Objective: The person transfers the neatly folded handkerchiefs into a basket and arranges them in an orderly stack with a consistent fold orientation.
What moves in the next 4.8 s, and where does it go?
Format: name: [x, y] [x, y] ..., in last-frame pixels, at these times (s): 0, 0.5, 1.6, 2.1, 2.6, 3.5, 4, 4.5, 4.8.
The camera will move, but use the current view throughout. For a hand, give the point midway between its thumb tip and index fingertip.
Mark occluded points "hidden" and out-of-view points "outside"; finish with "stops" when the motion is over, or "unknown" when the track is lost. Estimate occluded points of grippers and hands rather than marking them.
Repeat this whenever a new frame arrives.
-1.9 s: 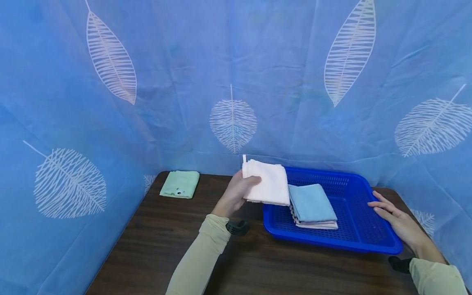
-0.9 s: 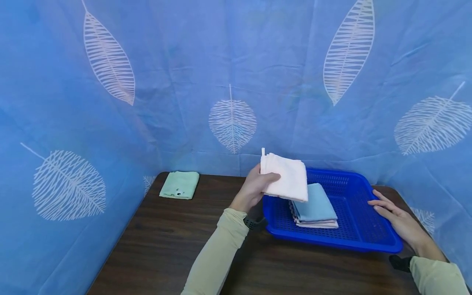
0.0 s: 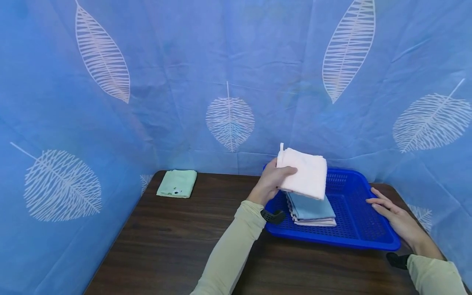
pale pink folded handkerchief: [303, 173] [311, 175] [312, 182] [314, 182] [315, 187] [310, 192] [311, 194] stops
left hand: [299, 163] [307, 164] [310, 172] [313, 173] [316, 178] [311, 184] [310, 188] [305, 187] [301, 188]

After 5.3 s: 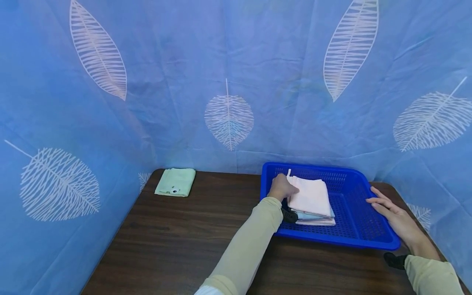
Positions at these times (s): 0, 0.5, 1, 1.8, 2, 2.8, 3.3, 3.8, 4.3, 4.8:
left hand: [298, 187] [293, 177] [298, 177] [304, 162] [302, 157] [280, 153] unknown

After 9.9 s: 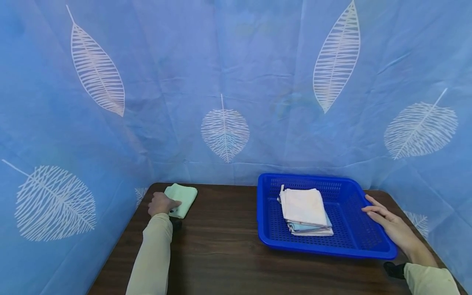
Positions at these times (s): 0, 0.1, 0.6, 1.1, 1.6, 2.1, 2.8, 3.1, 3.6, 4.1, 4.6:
light green folded handkerchief: [178, 200] [179, 200] [178, 201] [178, 200] [181, 195] [183, 190] [188, 185] [189, 183] [197, 179] [206, 174] [219, 170]
left hand: [175, 201] [175, 201] [176, 203] [174, 195] [178, 190] [182, 184] [187, 179] [189, 176] [197, 173] [204, 167] [216, 163]

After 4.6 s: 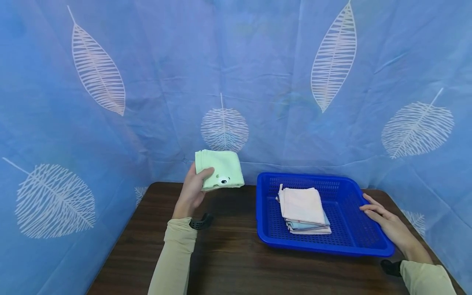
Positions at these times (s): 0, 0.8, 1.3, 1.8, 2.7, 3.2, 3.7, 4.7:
light green folded handkerchief: [219, 169] [237, 167] [251, 164] [269, 161] [298, 173] [305, 176] [308, 180] [306, 188]
left hand: [215, 162] [233, 157] [247, 154] [263, 151] [294, 159] [302, 164] [305, 168] [302, 178]

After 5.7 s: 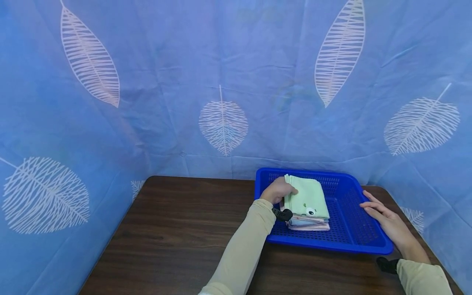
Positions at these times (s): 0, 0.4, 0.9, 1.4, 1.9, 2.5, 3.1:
left hand: [299, 186] [295, 188] [293, 189] [292, 187] [286, 182] [285, 174] unknown

